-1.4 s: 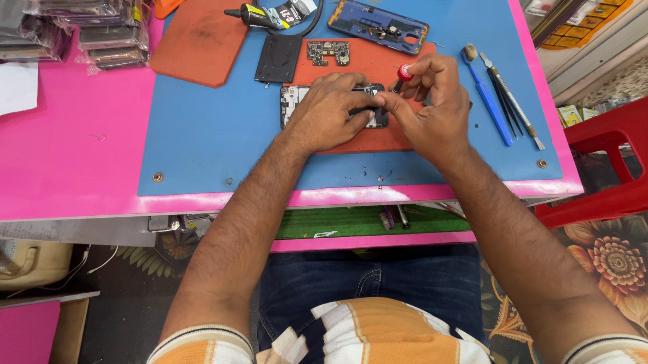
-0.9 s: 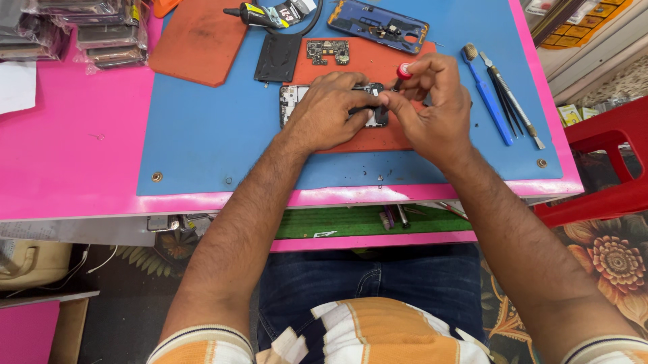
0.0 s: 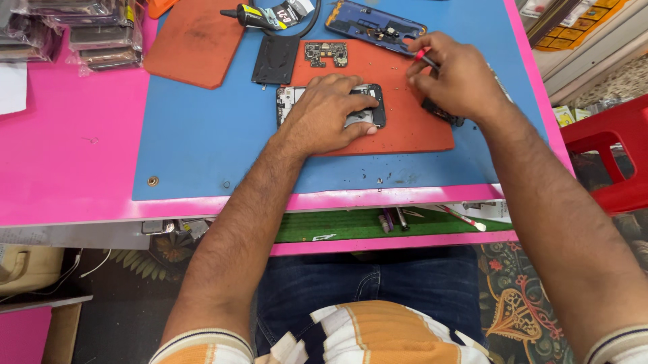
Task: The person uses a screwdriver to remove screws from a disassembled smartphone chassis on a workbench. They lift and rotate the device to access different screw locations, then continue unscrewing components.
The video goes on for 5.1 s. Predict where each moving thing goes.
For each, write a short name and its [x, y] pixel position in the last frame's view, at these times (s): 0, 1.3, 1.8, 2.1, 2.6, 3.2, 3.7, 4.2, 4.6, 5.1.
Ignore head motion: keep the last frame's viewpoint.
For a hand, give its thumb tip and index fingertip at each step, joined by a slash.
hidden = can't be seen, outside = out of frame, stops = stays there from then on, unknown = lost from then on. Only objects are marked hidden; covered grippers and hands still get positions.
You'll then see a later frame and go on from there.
black precision screwdriver with red cap: [435, 66] [403, 112] [401, 116] [400, 117] [424, 77] [406, 81] stops
left hand: [373, 134]/[374, 103] [364, 127]/[370, 99] [366, 128]/[369, 99] [365, 127]/[369, 98] [364, 127]/[370, 101] [364, 127]/[370, 100] [364, 127]/[371, 100] [364, 127]/[370, 100] [371, 128]/[374, 116] [372, 128]/[377, 121]
right hand: [418, 75]/[416, 49] [383, 120]/[386, 97] [389, 123]/[386, 100] [386, 123]/[382, 102] [423, 80]/[422, 39] [400, 83]/[432, 48] [398, 86]/[427, 49] [399, 86]/[428, 50] [397, 88]/[426, 52] [403, 86]/[434, 54]

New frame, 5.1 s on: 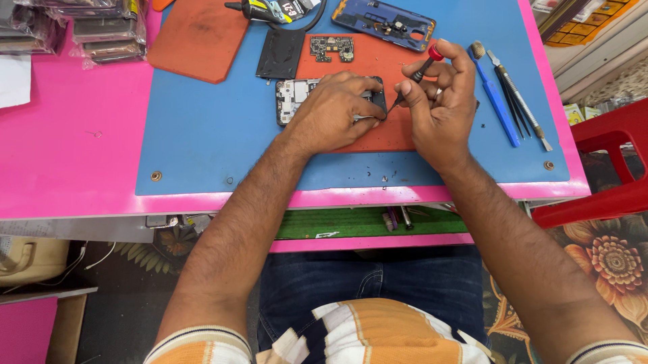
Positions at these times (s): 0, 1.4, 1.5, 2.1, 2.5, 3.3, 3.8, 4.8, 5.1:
black precision screwdriver with red cap: [411, 83] [409, 86] [408, 86] [405, 89] [402, 89] [401, 98] stops
right hand: [409, 83]/[441, 51] [404, 87]/[435, 53] [402, 87]/[435, 54] [393, 94]/[429, 61] [401, 91]/[421, 62] [392, 84]/[421, 70] stops

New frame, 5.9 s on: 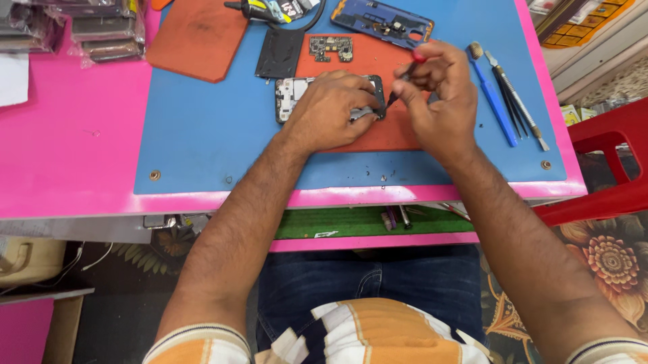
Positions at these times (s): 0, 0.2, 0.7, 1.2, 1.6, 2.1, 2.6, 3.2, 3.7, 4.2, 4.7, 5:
black precision screwdriver with red cap: [403, 81] [458, 45] [438, 54] [422, 57] [422, 54] [423, 57] [419, 58] [415, 62] [425, 53] [430, 48] [422, 50] [423, 48]
left hand: [369, 120]/[376, 112] [367, 116]/[366, 84] [368, 125]/[363, 83] [367, 127]/[371, 83] [367, 128]/[373, 91] stops
right hand: [398, 82]/[422, 55] [461, 46]/[463, 10] [425, 67]/[425, 43] [405, 66]/[406, 51] [399, 66]/[403, 51] [395, 75]/[406, 56] [397, 75]/[400, 60] [398, 79]/[391, 50] [422, 54]/[446, 17] [431, 47]/[472, 15] [420, 51]/[459, 23] [422, 49]/[463, 21]

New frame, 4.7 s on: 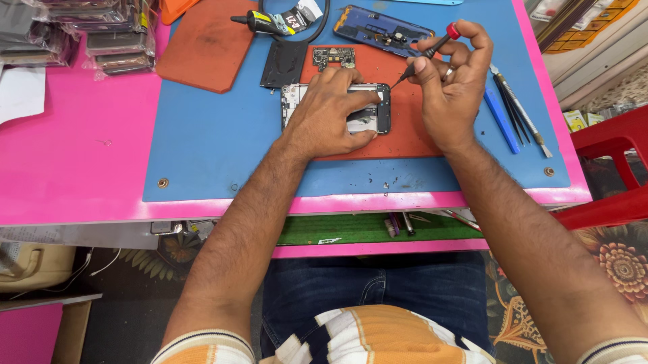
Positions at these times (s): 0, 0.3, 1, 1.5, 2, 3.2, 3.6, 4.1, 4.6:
black precision screwdriver with red cap: [422, 59] [423, 57] [420, 57] [420, 58] [417, 55] [402, 59] stops
right hand: [421, 59]/[458, 32] [423, 58]/[462, 31] [422, 42]/[455, 22] [420, 45]/[453, 24] [417, 47]/[453, 16] [397, 37]/[421, 25] [395, 46]/[413, 31] [398, 47]/[413, 33] [391, 44]/[416, 21]

